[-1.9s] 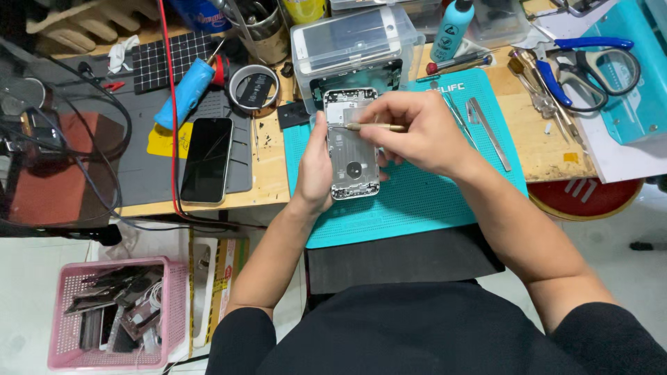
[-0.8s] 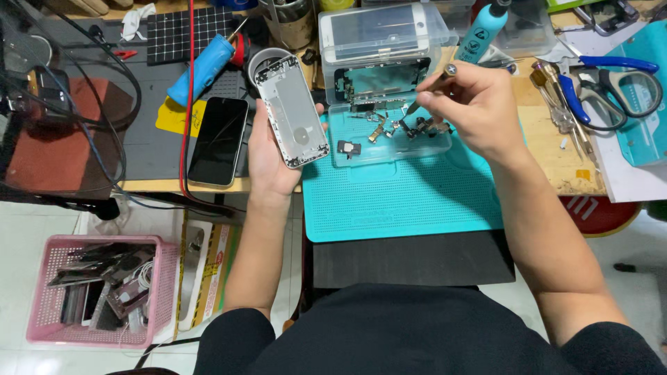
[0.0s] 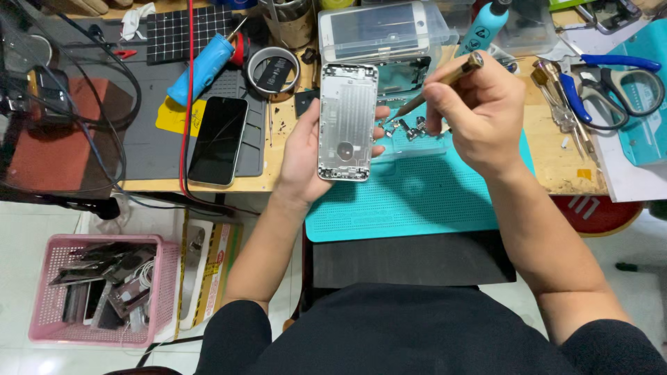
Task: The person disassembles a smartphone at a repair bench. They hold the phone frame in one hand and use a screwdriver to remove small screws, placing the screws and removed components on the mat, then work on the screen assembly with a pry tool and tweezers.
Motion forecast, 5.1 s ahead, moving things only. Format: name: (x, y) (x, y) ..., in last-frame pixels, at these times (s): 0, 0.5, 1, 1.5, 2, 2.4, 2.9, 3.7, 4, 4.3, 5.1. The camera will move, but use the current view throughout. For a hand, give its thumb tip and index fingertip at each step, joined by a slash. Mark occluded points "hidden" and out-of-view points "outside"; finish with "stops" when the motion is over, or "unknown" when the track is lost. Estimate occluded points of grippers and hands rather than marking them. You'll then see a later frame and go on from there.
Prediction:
silver phone back frame: (347, 122) (365, 136) (366, 136) (369, 135) (368, 136) (365, 135) (365, 134) (366, 133) (366, 133) (367, 133) (349, 126)
brass precision screwdriver: (436, 87) (395, 129) (394, 132) (393, 133) (390, 135) (388, 131) (387, 129) (388, 129) (388, 128) (389, 129) (411, 119)
left hand: (317, 97)/(368, 91) (336, 106)/(383, 112) (339, 105)/(385, 110) (339, 111)/(386, 124) (336, 112)/(384, 124) (333, 111)/(380, 123) (333, 110)/(382, 121) (335, 108)/(385, 120) (335, 109)/(383, 118) (336, 111)/(387, 121) (318, 100)/(368, 97)
right hand: (427, 90)/(430, 90) (385, 135)/(386, 119) (380, 138)/(380, 125) (378, 138)/(379, 126) (382, 142)/(380, 133) (376, 138)/(374, 121) (374, 144)/(373, 116) (378, 136)/(376, 121) (377, 135)/(378, 119) (377, 133)/(377, 127) (401, 120)/(408, 115)

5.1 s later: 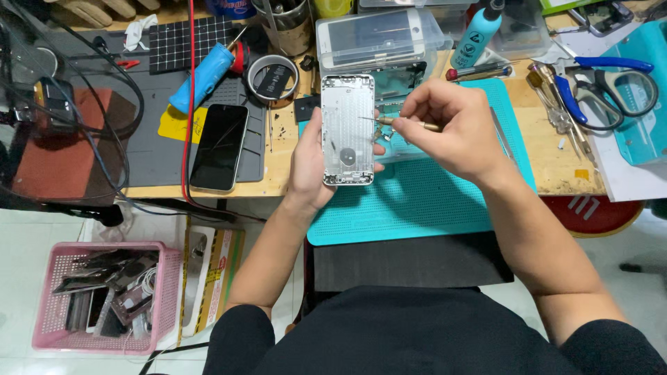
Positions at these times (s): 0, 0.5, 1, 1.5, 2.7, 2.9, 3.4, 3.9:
silver phone back frame: (348, 130) (305, 116) (315, 112) (390, 77) (350, 97) (346, 101) (378, 87) (382, 87)
brass precision screwdriver: (409, 123) (447, 94) (417, 94) (443, 78) (445, 83) (438, 89) (475, 75) (473, 78)
left hand: (317, 106)/(366, 102) (272, 102)/(314, 83) (274, 99)/(332, 85) (392, 103)/(388, 53) (342, 107)/(352, 109) (346, 117)/(363, 117) (320, 112)/(342, 99) (321, 115)/(342, 92)
right hand: (399, 124)/(405, 118) (440, 97)/(444, 91) (412, 90)/(414, 91) (443, 68)/(443, 73) (423, 90)/(421, 95) (412, 105)/(411, 102) (445, 87)/(447, 85) (445, 91)/(447, 88)

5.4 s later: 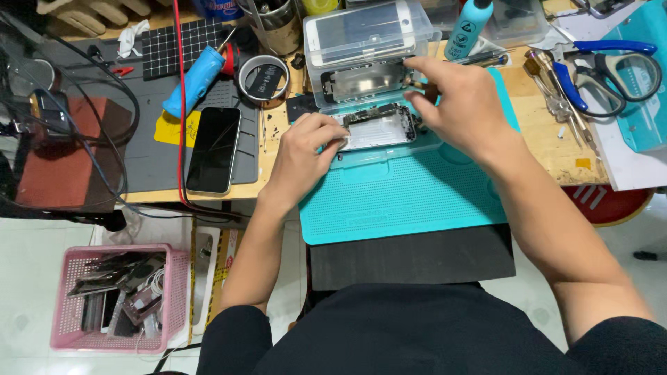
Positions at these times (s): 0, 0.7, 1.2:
silver phone back frame: (377, 129) (364, 139) (364, 139)
brass precision screwdriver: (419, 86) (396, 116) (397, 142)
black phone screen assembly: (367, 81) (367, 101) (368, 122)
left hand: (341, 141)/(343, 134) (309, 98)/(306, 77) (325, 71)/(321, 42)
right hand: (411, 97)/(412, 65) (401, 105)/(406, 105) (400, 135)/(398, 126)

